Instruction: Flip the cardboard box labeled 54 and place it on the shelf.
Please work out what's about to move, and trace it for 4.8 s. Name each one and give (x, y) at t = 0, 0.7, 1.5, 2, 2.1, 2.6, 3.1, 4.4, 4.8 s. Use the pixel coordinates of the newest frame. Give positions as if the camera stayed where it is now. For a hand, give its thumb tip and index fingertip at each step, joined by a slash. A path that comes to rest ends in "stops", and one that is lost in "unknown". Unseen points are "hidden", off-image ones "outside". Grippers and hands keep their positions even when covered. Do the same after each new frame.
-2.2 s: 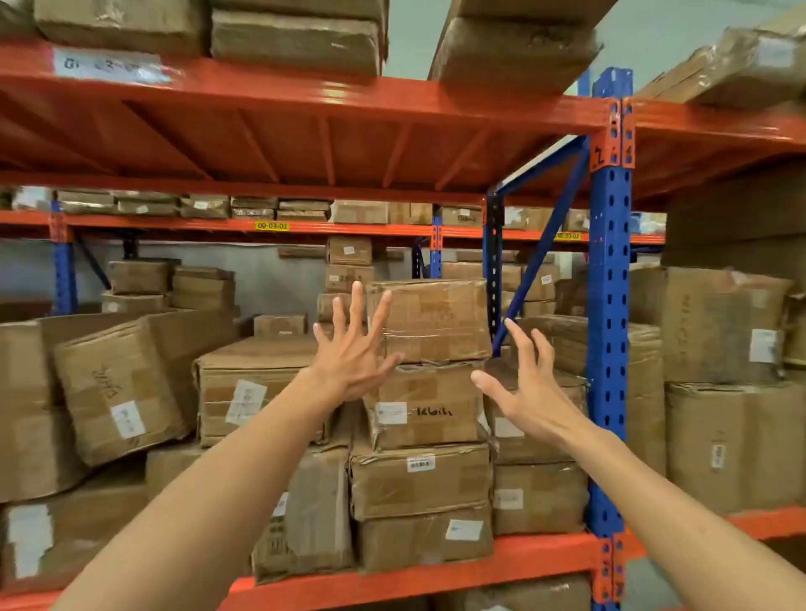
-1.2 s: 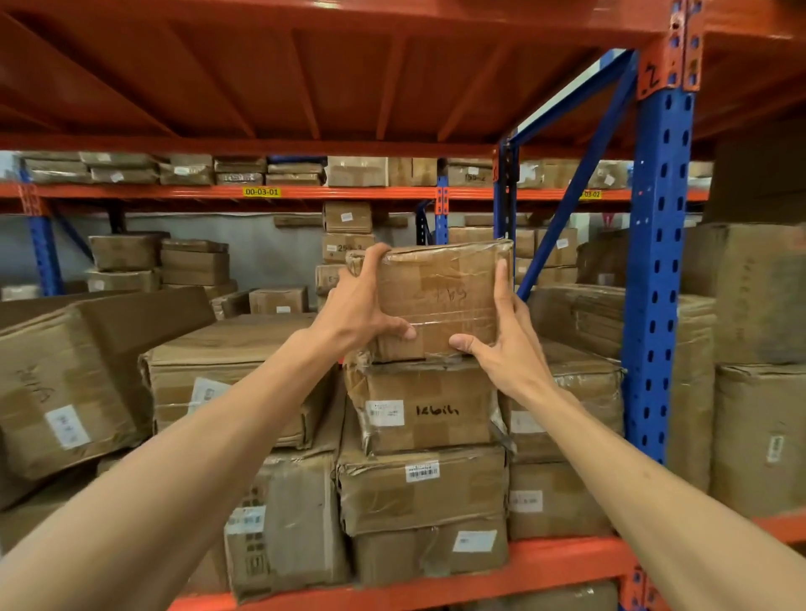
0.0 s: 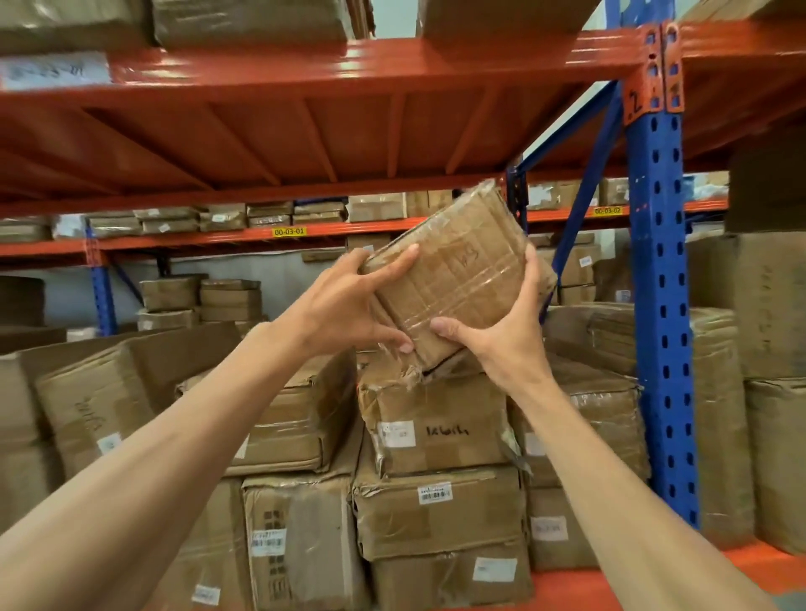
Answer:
cardboard box labeled 54: (451, 275) (418, 298) (430, 296) (366, 323) (355, 331) (359, 330) (397, 321) (569, 346) (565, 350)
left hand: (410, 346)/(411, 242) (434, 369)/(374, 295) (412, 316)/(438, 209) (359, 350)/(310, 244) (345, 362)/(309, 252) (342, 371)/(321, 269) (376, 359)/(350, 271) (548, 377)/(516, 309) (493, 356)/(463, 281)
right hand: (430, 325)/(526, 243) (438, 340)/(447, 262) (423, 339)/(492, 276) (394, 327)/(444, 245) (369, 363)/(413, 266) (376, 379)/(411, 268) (419, 365)/(444, 265) (590, 369)/(598, 301) (563, 375)/(581, 307)

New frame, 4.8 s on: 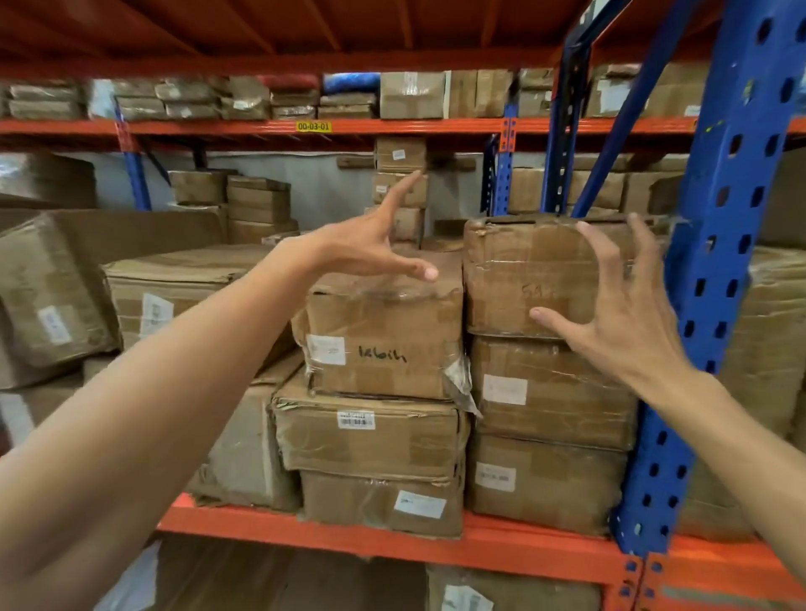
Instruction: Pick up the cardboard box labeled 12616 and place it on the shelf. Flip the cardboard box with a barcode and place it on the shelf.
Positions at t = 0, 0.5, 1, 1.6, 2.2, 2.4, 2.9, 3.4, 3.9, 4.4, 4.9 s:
cardboard box labeled 12616: (382, 343) (382, 342) (386, 352) (383, 357) (399, 182) (467, 119) (574, 173) (574, 171) (567, 166) (618, 158) (618, 158)
left hand: (437, 277)/(425, 174) (328, 350)/(342, 279) (332, 368)/(332, 291) (328, 369)/(320, 296) (333, 188)/(319, 99) (401, 122)/(391, 22) (544, 170)/(539, 91) (538, 172)/(539, 85) (539, 196)/(503, 78) (371, 248)/(343, 160) (122, 316)/(134, 254)
right hand: (532, 313)/(577, 223) (395, 364)/(409, 271) (393, 374)/(411, 295) (381, 384)/(406, 297) (399, 201)/(429, 88) (473, 136)/(516, 1) (610, 182)/(643, 79) (614, 180)/(654, 71) (614, 191)/(666, 80) (420, 244)/(438, 169) (175, 326)/(216, 249)

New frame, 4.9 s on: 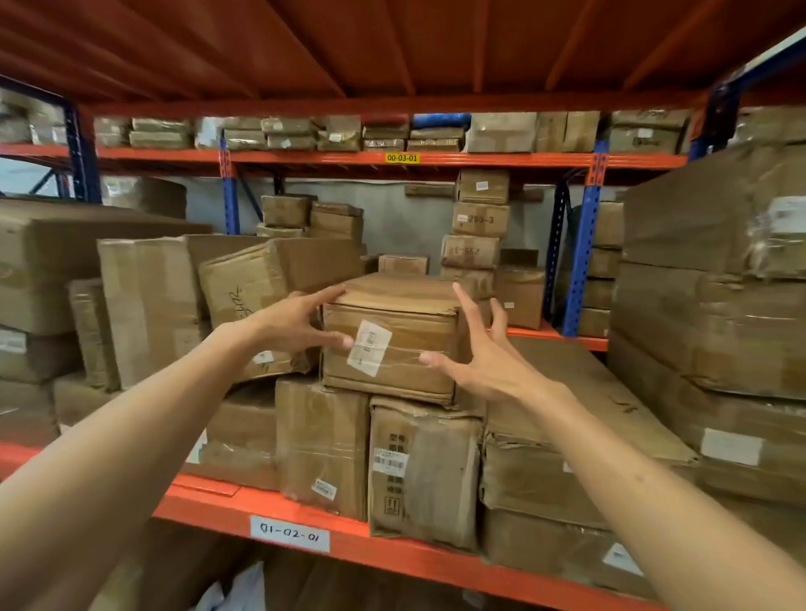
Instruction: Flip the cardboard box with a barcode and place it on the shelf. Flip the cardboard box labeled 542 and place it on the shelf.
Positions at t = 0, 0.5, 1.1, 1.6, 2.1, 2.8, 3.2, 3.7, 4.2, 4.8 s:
cardboard box with a slanted barcode label: (393, 346) (394, 347) (478, 335) (641, 349) (627, 354) (615, 343) (648, 347) stops
cardboard box labeled 542: (252, 290) (252, 290) (252, 290) (252, 290) (252, 290) (252, 290) (252, 290) (258, 309) (257, 315) (328, 300)
left hand: (357, 342)/(348, 282) (356, 382)/(351, 294) (424, 351)/(452, 263) (630, 306)/(733, 248) (623, 340)/(649, 257) (605, 338)/(591, 250) (379, 297)/(343, 236) (213, 350)/(201, 258) (274, 362)/(217, 292) (316, 343)/(316, 268)
right hand: (422, 357)/(456, 283) (406, 368)/(431, 302) (489, 362)/(536, 315) (636, 388)/(684, 395) (621, 395)/(712, 366) (614, 375)/(683, 330) (450, 330)/(483, 284) (256, 365)/(293, 286) (249, 303)/(238, 244) (332, 304)/(362, 251)

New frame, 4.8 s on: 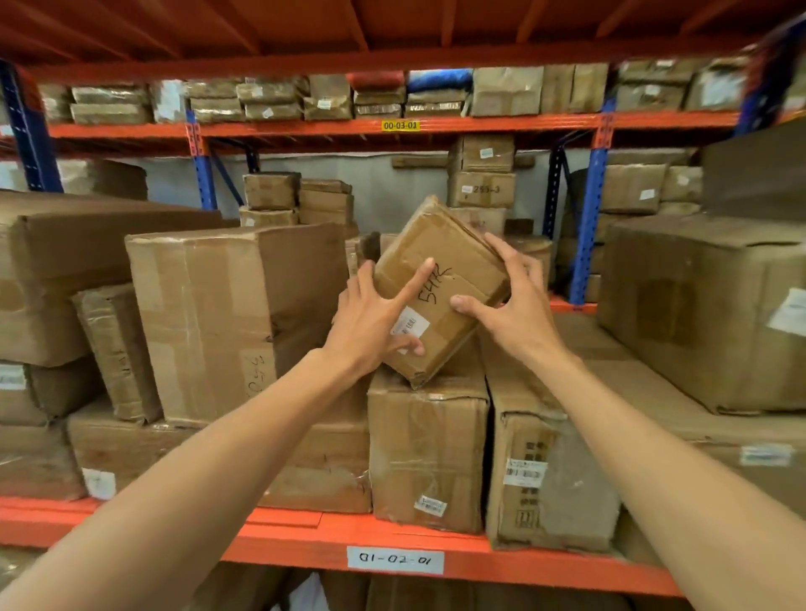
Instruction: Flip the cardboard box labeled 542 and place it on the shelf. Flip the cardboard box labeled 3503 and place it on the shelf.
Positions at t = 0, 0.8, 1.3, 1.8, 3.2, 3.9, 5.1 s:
cardboard box labeled 542: (432, 292) (492, 331) (615, 340) (683, 349) (472, 318) stops
cardboard box labeled 3503: (214, 325) (214, 325) (214, 325) (214, 325) (214, 325) (231, 326) (277, 327)
left hand: (427, 345)/(427, 256) (462, 357)/(463, 274) (565, 359)/(561, 279) (611, 369)/(609, 289) (238, 393)/(135, 335) (243, 390)/(135, 330) (258, 328)/(265, 214)
right hand: (452, 298)/(488, 231) (510, 347)/(520, 271) (624, 337)/(638, 274) (668, 345)/(682, 281) (249, 282)/(267, 206) (236, 309)/(155, 227) (269, 384)/(347, 312)

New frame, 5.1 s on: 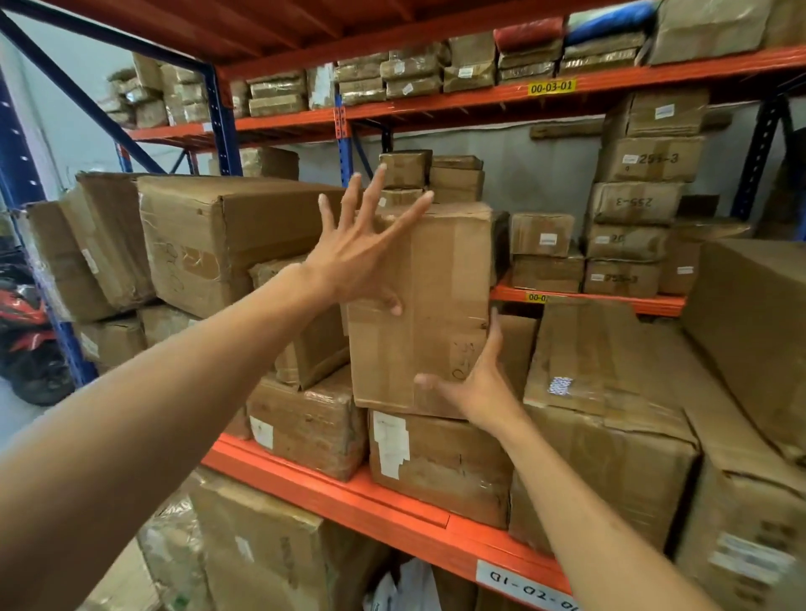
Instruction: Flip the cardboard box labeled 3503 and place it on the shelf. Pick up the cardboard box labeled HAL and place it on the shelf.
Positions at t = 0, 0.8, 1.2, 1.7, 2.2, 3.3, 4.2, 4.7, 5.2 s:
cardboard box labeled 3503: (419, 315) (402, 332) (382, 348) (373, 338) (387, 287) (413, 348) (396, 338) stops
flat cardboard box labeled HAL: (300, 343) (300, 343) (300, 343) (300, 343) (300, 343) (300, 343) (279, 314) (281, 313) (268, 285)
left hand: (404, 316)/(423, 192) (356, 333)/(387, 212) (338, 352)/(390, 228) (298, 319)/(397, 226) (305, 334)/(290, 198) (363, 398)/(333, 317) (304, 365)/(256, 312) (300, 368)/(256, 309) (276, 345)/(242, 281)
right hand: (412, 376)/(497, 306) (386, 409)/(478, 375) (349, 463)/(483, 427) (293, 415)/(443, 413) (398, 394)/(483, 291) (463, 409)/(470, 300) (296, 310)/(268, 263) (307, 311)/(255, 267) (287, 276)/(263, 237)

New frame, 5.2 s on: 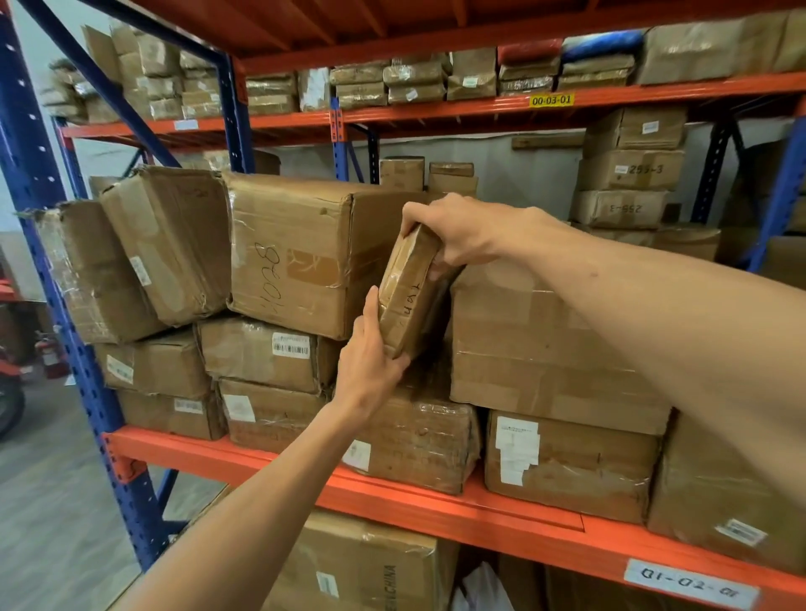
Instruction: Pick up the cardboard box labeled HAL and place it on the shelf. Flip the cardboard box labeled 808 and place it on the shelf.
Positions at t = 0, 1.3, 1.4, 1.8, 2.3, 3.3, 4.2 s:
flat cardboard box labeled HAL: (409, 290) outside outside outside outside hidden hidden
cardboard box labeled 808: (292, 254) (292, 254) (292, 254) (292, 254) (292, 254) (304, 256) (335, 245)
left hand: (410, 354)/(370, 286) (738, 318)/(798, 269) (735, 360)/(785, 308) (763, 393)/(757, 339) (761, 396)/(766, 330) (317, 313)/(217, 286) (323, 275)/(274, 214)
right hand: (431, 279)/(405, 237) outside outside outside outside (343, 255)/(336, 169) (347, 271)/(344, 183)

